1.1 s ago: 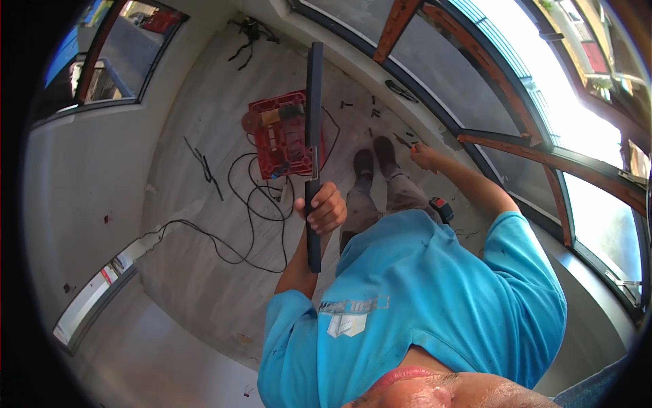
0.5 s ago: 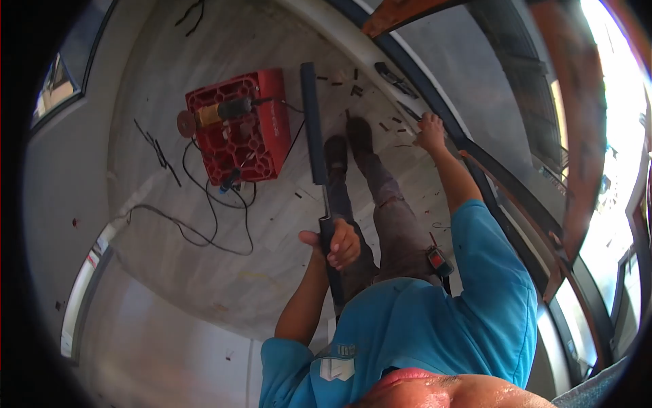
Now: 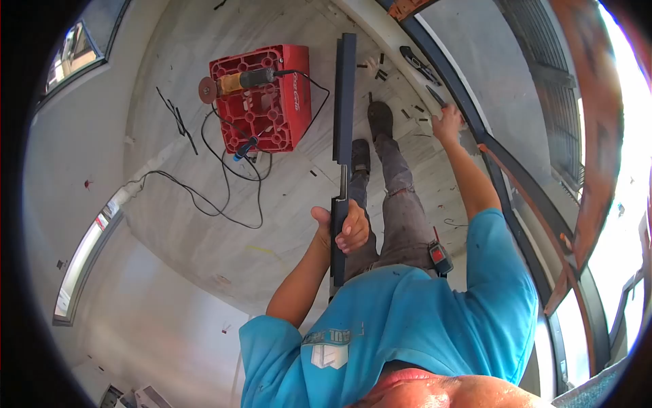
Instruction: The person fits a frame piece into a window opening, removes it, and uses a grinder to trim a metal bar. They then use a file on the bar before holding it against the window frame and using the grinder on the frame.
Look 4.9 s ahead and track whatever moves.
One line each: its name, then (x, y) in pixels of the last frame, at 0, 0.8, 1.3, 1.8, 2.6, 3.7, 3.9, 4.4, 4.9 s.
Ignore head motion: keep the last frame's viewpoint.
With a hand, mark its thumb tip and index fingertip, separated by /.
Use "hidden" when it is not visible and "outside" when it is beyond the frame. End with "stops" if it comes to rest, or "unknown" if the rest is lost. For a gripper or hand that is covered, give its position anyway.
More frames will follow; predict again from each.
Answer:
long black notched frame bar: (342, 158) outside hidden hidden hidden hidden hidden hidden hidden
left hand: (304, 208)/(341, 234) outside unknown
right hand: (438, 117)/(443, 105) outside outside unknown

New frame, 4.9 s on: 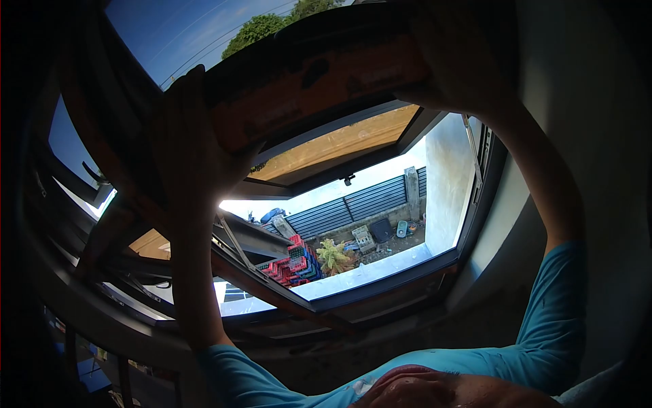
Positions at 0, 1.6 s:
long black notched frame bar: (306, 31) (334, 21)
left hand: (255, 125)/(204, 68) (296, 116)/(255, 35)
right hand: (401, 79)/(400, 3) (406, 70)/outside

